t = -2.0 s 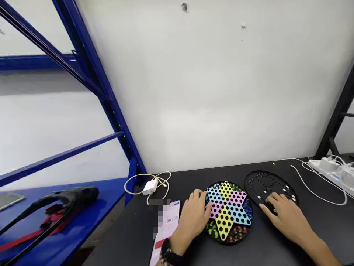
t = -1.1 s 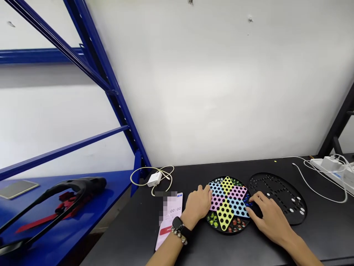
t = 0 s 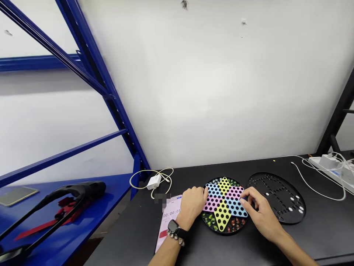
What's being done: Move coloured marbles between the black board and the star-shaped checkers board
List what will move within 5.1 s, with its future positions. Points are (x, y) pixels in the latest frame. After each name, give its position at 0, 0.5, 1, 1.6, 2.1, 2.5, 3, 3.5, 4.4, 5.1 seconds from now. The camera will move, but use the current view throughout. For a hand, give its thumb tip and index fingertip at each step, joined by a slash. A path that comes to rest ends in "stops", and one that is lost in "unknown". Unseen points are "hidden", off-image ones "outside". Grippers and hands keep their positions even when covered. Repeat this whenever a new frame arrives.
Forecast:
left hand: (204, 191)/(204, 193) (249, 197)/(243, 202) (233, 184)/(234, 172) (219, 182)/(221, 180) (219, 181)/(217, 183) (216, 182)/(211, 189) (219, 167)/(215, 179) (245, 176)/(244, 177) (216, 178)/(217, 179) (232, 181)/(229, 180)
right hand: (242, 199)/(241, 201) (241, 191)/(239, 208) (255, 167)/(258, 179) (254, 181)/(257, 181) (232, 204)/(232, 198) (234, 201)/(234, 198) (236, 188)/(238, 193) (247, 170)/(250, 182) (259, 171)/(255, 176) (258, 178)/(258, 184)

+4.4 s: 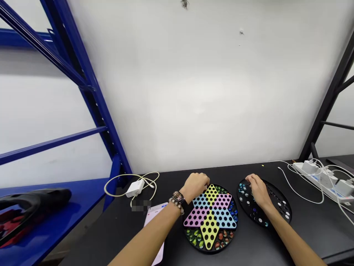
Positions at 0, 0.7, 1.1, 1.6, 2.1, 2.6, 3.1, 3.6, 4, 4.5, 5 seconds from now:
handful of yellow-green marbles: (195, 238) (195, 238) (195, 238) (195, 238) (195, 238) (195, 238) (195, 238) (195, 238) (195, 238) (195, 238) (195, 212)
left hand: (207, 184)/(208, 186) (223, 188)/(220, 186) (214, 183)/(214, 182) (208, 177)/(211, 174) (214, 177)/(215, 175) (217, 177)/(219, 175) (223, 185)/(223, 188) (237, 195)/(230, 200) (235, 191)/(230, 196) (244, 177)/(243, 177) (225, 247)/(228, 206)
right hand: (250, 177)/(246, 182) (249, 184)/(249, 189) (225, 189)/(222, 186) (214, 189)/(216, 189) (215, 186)/(219, 193) (220, 183)/(227, 192) (237, 169)/(245, 177) (238, 181)/(242, 186) (234, 183)/(237, 191) (244, 174)/(243, 180) (249, 183)/(249, 181)

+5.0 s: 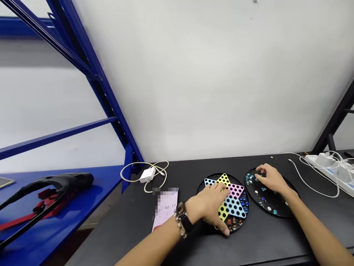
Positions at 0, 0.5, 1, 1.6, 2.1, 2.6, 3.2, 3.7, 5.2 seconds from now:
star-shaped checkers board: (222, 200) (220, 179) (221, 177) (220, 178) (221, 178) (222, 177) (222, 177) (222, 177) (221, 174)
handful of yellow-green marbles: (204, 199) (203, 183) hidden hidden hidden (236, 166) hidden hidden hidden
left hand: (231, 230)/(235, 195) (208, 196)/(210, 178) (207, 170)/(204, 168) (203, 177)/(204, 179) (206, 158)/(204, 167) (229, 163)/(230, 159) (204, 174)/(204, 174) (250, 183)/(250, 181) (206, 174)/(204, 174)
right hand: (256, 174)/(256, 172) (234, 190)/(232, 183) (234, 189)/(232, 182) (234, 190)/(232, 183) (235, 171)/(234, 169) (233, 156)/(235, 164) (256, 168)/(255, 174) (260, 161)/(258, 166) (219, 216)/(217, 199)

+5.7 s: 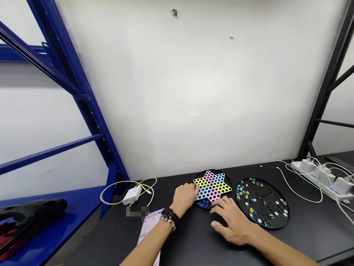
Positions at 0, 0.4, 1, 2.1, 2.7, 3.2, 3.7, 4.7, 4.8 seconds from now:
handful of dark blue marbles: (204, 203) hidden hidden hidden hidden hidden (234, 194) (246, 189) hidden
left hand: (196, 186)/(194, 191) (231, 176)/(225, 182) (226, 196)/(222, 186) (198, 189)/(195, 188) (197, 188)/(194, 193) (197, 172)/(195, 182) (230, 184)/(228, 184) (241, 197)/(241, 195) (247, 202)/(245, 201)
right hand: (213, 225)/(211, 216) (236, 173)/(225, 186) (248, 174)/(254, 185) (216, 213)/(216, 201) (218, 211)/(217, 201) (219, 201)/(219, 197) unknown

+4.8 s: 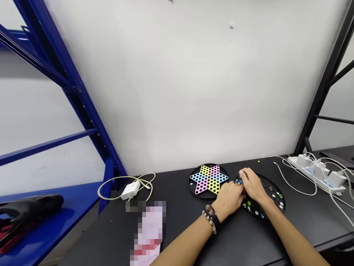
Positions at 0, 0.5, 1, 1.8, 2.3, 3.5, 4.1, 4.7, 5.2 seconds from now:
star-shaped checkers board: (209, 180) (209, 182) (207, 190) (207, 193) stops
left hand: (244, 196)/(243, 195) (215, 217)/(214, 199) (211, 233)/(209, 200) (210, 247)/(212, 213) (209, 243)/(212, 212) stops
right hand: (241, 171)/(240, 177) (217, 209)/(212, 201) (214, 220)/(209, 201) (221, 213)/(215, 196) (245, 188)/(243, 185) (225, 190)/(227, 192) (248, 179)/(245, 177) (242, 180)/(240, 180) (249, 178)/(244, 176)

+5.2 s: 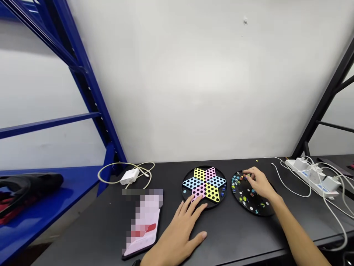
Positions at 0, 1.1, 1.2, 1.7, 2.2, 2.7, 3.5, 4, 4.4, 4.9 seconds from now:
right hand: (246, 176)/(241, 174) (234, 192)/(230, 192) (232, 190)/(228, 189) (236, 179)/(232, 178) (259, 178)/(257, 178) (222, 195)/(219, 198) (249, 189)/(244, 189) (247, 180)/(247, 184) (243, 189)/(244, 192) (245, 169)/(245, 176)

